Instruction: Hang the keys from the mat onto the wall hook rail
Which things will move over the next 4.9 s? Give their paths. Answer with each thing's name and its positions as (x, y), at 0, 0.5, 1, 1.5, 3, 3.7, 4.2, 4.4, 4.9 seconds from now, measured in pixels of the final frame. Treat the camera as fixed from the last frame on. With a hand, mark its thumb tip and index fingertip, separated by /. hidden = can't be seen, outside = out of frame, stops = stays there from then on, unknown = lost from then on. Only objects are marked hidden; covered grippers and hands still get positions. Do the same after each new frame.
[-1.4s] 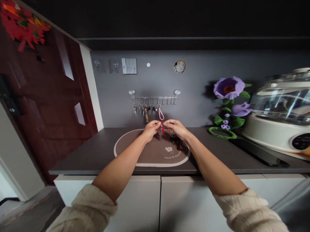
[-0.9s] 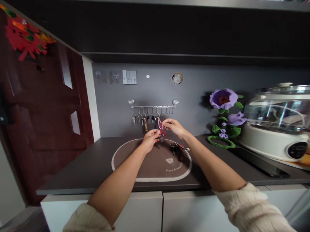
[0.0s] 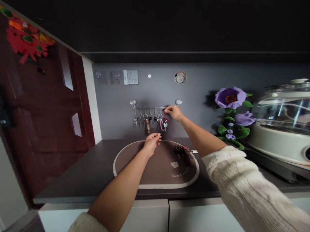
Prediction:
keys with dark brown leather strap: (182, 154) (182, 154) (182, 154) (182, 154) (179, 154) (176, 150) (171, 145) (170, 143) (170, 142)
left hand: (161, 134)/(160, 134) (161, 135)/(160, 135) (162, 135)/(161, 135) (164, 137)/(163, 137) (170, 142)/(169, 144) (170, 139)/(169, 140) (166, 135)/(166, 136) stops
right hand: (165, 111)/(165, 112) (167, 112)/(165, 112) (168, 113)/(166, 110) (170, 123)/(170, 124) (172, 142)/(173, 144) (173, 137)/(172, 138) (172, 140)/(170, 139) (172, 138)/(170, 136) (171, 134)/(169, 135)

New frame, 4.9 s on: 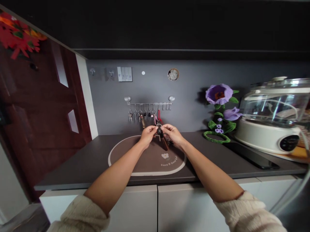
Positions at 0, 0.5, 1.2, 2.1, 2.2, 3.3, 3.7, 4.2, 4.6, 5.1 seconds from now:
keys with dark brown leather strap: (161, 135) (161, 129) (165, 118) stops
keys with black fob and small tag: (175, 142) (175, 142) (175, 142) (175, 142) (175, 142) (175, 142) (169, 146) (167, 145) (165, 143) (166, 140)
left hand: (158, 127)/(158, 128) (158, 128)/(158, 127) (157, 129)/(157, 130) (157, 130)/(157, 131) (157, 130)/(157, 131) (160, 135)/(159, 136) (160, 137)/(159, 138) (161, 138)/(160, 138) (163, 137)/(162, 137) (163, 134)/(163, 135)
right hand: (163, 128)/(161, 129) (165, 122)/(164, 124) (167, 109)/(166, 111) unknown

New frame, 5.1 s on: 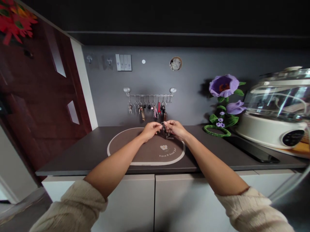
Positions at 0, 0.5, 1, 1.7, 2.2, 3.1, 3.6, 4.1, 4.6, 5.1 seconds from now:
keys with black fob and small tag: (165, 130) (164, 127) (166, 127) (167, 117) (168, 109) (168, 111) (167, 109) stops
keys with slim red tag: (174, 131) (174, 131) (174, 131) (174, 131) (174, 131) (174, 131) (174, 131) (174, 131) (170, 133) (164, 133)
left hand: (163, 126)/(163, 127) (161, 122)/(161, 123) (160, 121)/(161, 121) (160, 122)/(161, 122) (159, 122)/(160, 122) (158, 121)/(159, 122) (159, 123)/(159, 122) (160, 127)/(161, 126) stops
right hand: (164, 123)/(165, 125) (164, 124)/(164, 123) (166, 120)/(166, 120) (169, 109)/(170, 110) (170, 102)/(170, 103) (169, 107)/(170, 107) (170, 111)/(170, 110) (168, 125)/(168, 126) (171, 133)/(171, 134) (166, 129)/(167, 130)

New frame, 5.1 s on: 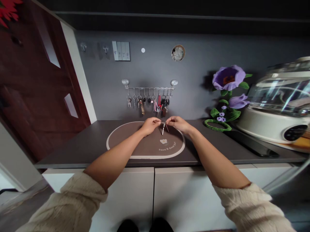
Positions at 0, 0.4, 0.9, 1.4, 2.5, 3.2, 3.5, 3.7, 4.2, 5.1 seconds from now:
keys with slim red tag: (164, 128) (163, 126) (162, 122) (166, 117) (174, 101) (173, 102) (171, 100) (171, 100) (171, 100) hidden
left hand: (161, 123)/(162, 122) (163, 120)/(162, 121) (162, 117)/(161, 119) (162, 118)/(161, 118) (159, 117)/(159, 119) (159, 116)/(158, 117) (157, 115)/(156, 116) (154, 116)/(149, 106) (136, 135)/(119, 109) (145, 98)/(138, 97)
right hand: (166, 123)/(167, 124) (165, 121)/(165, 121) (164, 120)/(164, 119) (168, 114)/(168, 115) (174, 97)/(174, 96) (174, 102)/(174, 102) (172, 108)/(172, 107) (166, 108)/(169, 103) (158, 131)/(174, 108) (159, 100)/(171, 97)

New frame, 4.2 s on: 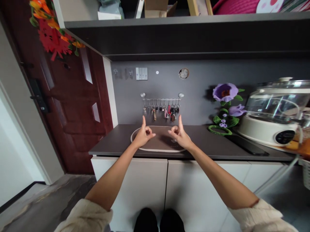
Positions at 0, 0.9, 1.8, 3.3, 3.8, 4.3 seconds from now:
keys with red loop strap: (169, 111) (169, 111) (169, 111) (169, 108) (167, 108) (167, 134)
keys with dark brown leather strap: (173, 113) (173, 113) (172, 112) hidden (178, 136) (178, 136)
keys with black fob and small tag: (176, 110) (176, 110) (176, 107) hidden (175, 134) (175, 134)
keys with tan patterned strap: (154, 113) (154, 113) (157, 110) (141, 138) stops
keys with pink loop strap: (165, 113) (165, 113) (165, 113) (165, 110) (166, 109) (166, 133)
silver keys on ring: (145, 110) (145, 110) (148, 105) (147, 132) stops
left hand: (155, 135)/(143, 117) (158, 108)/(152, 107) (156, 103)/(149, 103) (152, 127)/(147, 126) (150, 125)/(148, 126) (150, 127)/(148, 129)
right hand: (171, 132)/(182, 116) (169, 109)/(178, 107) (173, 103)/(176, 104) (160, 109)/(170, 109) (163, 104)/(164, 105) (160, 128)/(163, 127)

